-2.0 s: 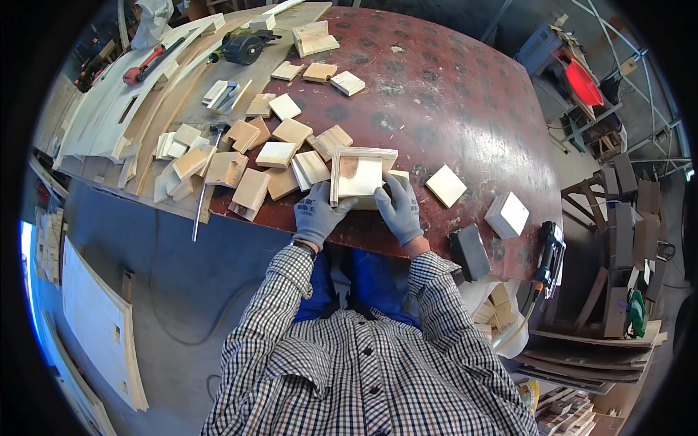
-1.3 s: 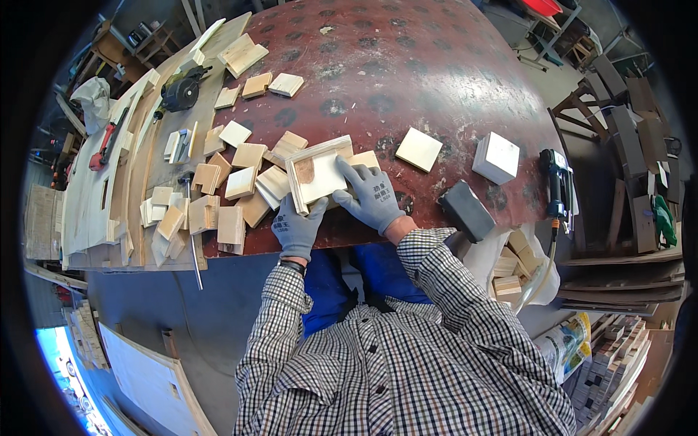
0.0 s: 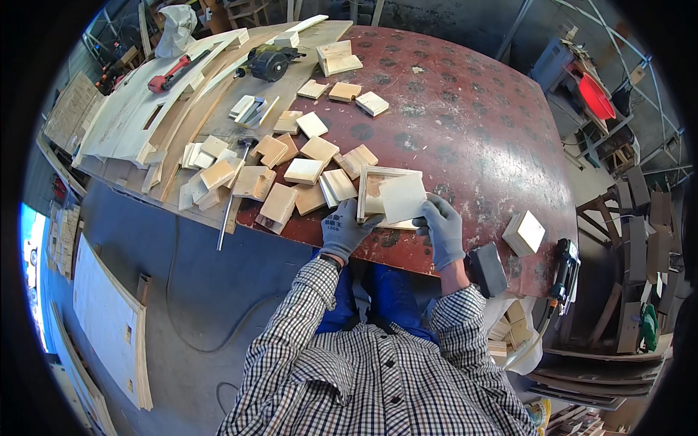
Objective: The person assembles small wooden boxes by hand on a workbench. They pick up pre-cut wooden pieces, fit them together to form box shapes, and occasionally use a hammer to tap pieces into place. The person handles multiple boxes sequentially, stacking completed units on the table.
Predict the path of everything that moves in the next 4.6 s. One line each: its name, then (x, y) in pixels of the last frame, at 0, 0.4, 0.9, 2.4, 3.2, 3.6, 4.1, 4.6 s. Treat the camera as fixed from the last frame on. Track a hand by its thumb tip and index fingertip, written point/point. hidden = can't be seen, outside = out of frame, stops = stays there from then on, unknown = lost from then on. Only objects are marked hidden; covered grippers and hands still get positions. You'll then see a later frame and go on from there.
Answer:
pale square wooden panel: (404, 198) (384, 200) (386, 192) (385, 194) (384, 193) (391, 194) (400, 194) (392, 195)
left hand: (381, 217)/(360, 202) (381, 217)/(360, 203) (382, 216)/(361, 200) (374, 214)/(386, 187) (376, 214)/(387, 185) (389, 213)/(391, 185) (399, 215)/(396, 187) (385, 215)/(393, 186)
right hand: (428, 201)/(422, 198) (395, 215)/(407, 205) (386, 217)/(411, 188) (397, 224)/(409, 194) (390, 218)/(402, 197) (396, 221)/(408, 197) (409, 217)/(414, 199) (399, 219)/(410, 192)

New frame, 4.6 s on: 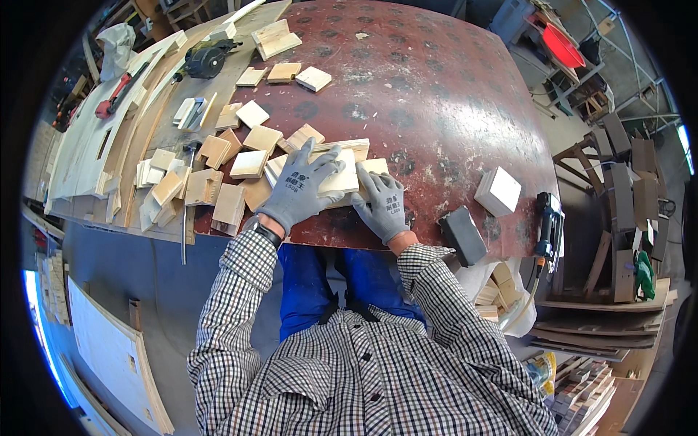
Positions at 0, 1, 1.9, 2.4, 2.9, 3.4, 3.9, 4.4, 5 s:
left hand: (336, 195)/(340, 163) (334, 192)/(333, 158) (336, 194)/(334, 159) (338, 188)/(336, 159) (345, 187)/(341, 156) stops

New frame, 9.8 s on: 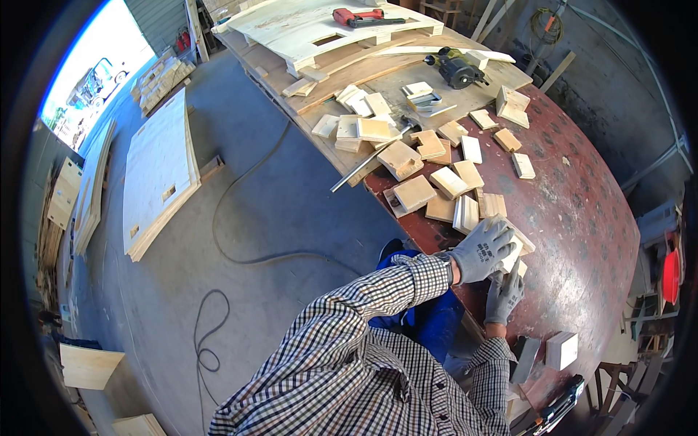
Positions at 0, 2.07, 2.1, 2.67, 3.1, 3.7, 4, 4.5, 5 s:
bunch of pale wooden blocks: (466, 214) (469, 211) (467, 210) (438, 206) (406, 184) (399, 140) (392, 111) (393, 117) (393, 117)
left hand: (501, 266)/(514, 244) (445, 227)/(465, 216) (445, 225)/(464, 215) (422, 202)/(424, 201) (393, 185)/(394, 185) (383, 137)/(388, 141) (375, 107)/(385, 114) (412, 184)/(418, 181) (494, 276)/(512, 250)

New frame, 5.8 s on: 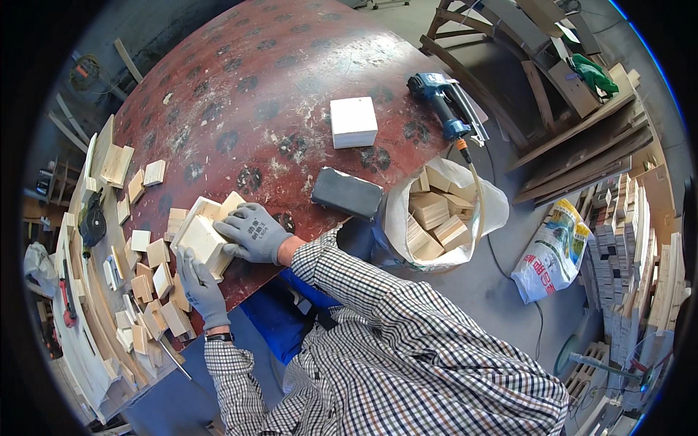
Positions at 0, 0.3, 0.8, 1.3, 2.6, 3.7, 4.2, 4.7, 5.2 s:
white square wooden block: (352, 117) (352, 117) (352, 117) (352, 117) (352, 117) (273, 141) (277, 141) (277, 141) hidden
thick cream wooden block: (162, 280) (162, 280) (162, 280) (162, 280) (162, 280) (162, 280) (162, 280) (164, 296) (157, 328)
left hand: (196, 263)/(186, 249) (204, 263)/(191, 248) (246, 247)/(234, 232) (250, 249)/(238, 226) (233, 250)/(194, 248) (229, 249)/(196, 248) (241, 251)/(218, 242) (245, 253)/(222, 246) (237, 251)/(202, 245)
right hand: (226, 249)/(217, 224) (230, 245)/(223, 224) (241, 241)/(228, 221) (247, 241)/(237, 222) (226, 248)/(209, 206) (294, 160)/(285, 129) (193, 315)/(176, 293) (180, 297)/(158, 282) (163, 235)/(153, 227)

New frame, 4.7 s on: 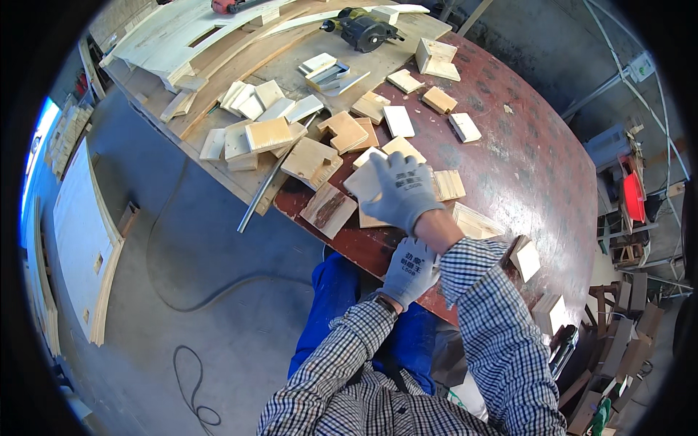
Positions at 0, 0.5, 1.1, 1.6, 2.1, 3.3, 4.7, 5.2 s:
thick cream wooden block: (369, 178) (318, 168) stops
notched tan wooden block: (312, 162) (312, 162) (331, 146) (343, 152) (343, 152) (343, 152) hidden hidden
tan-topped wooden block: (268, 134) (268, 134) (268, 134) (270, 132) (348, 114) hidden hidden hidden
pale wooden panel with holes: (239, 141) (239, 141) (239, 141) (239, 141) (239, 141) (244, 135) (241, 96) (252, 144)
left hand: (437, 268)/(436, 240) (445, 264)/(445, 225) (446, 269)/(445, 259) (454, 279)/(453, 258) (454, 264)/(456, 234) (463, 276)/(464, 256) (461, 271)/(465, 262) (456, 272)/(456, 263)
right hand: (371, 201)/(376, 162) (425, 158)/(423, 138) (331, 168)/(331, 130) (280, 153)/(270, 108) (359, 131)/(344, 102) (249, 160)/(243, 109) (239, 123)/(256, 68) (269, 161)/(246, 121)

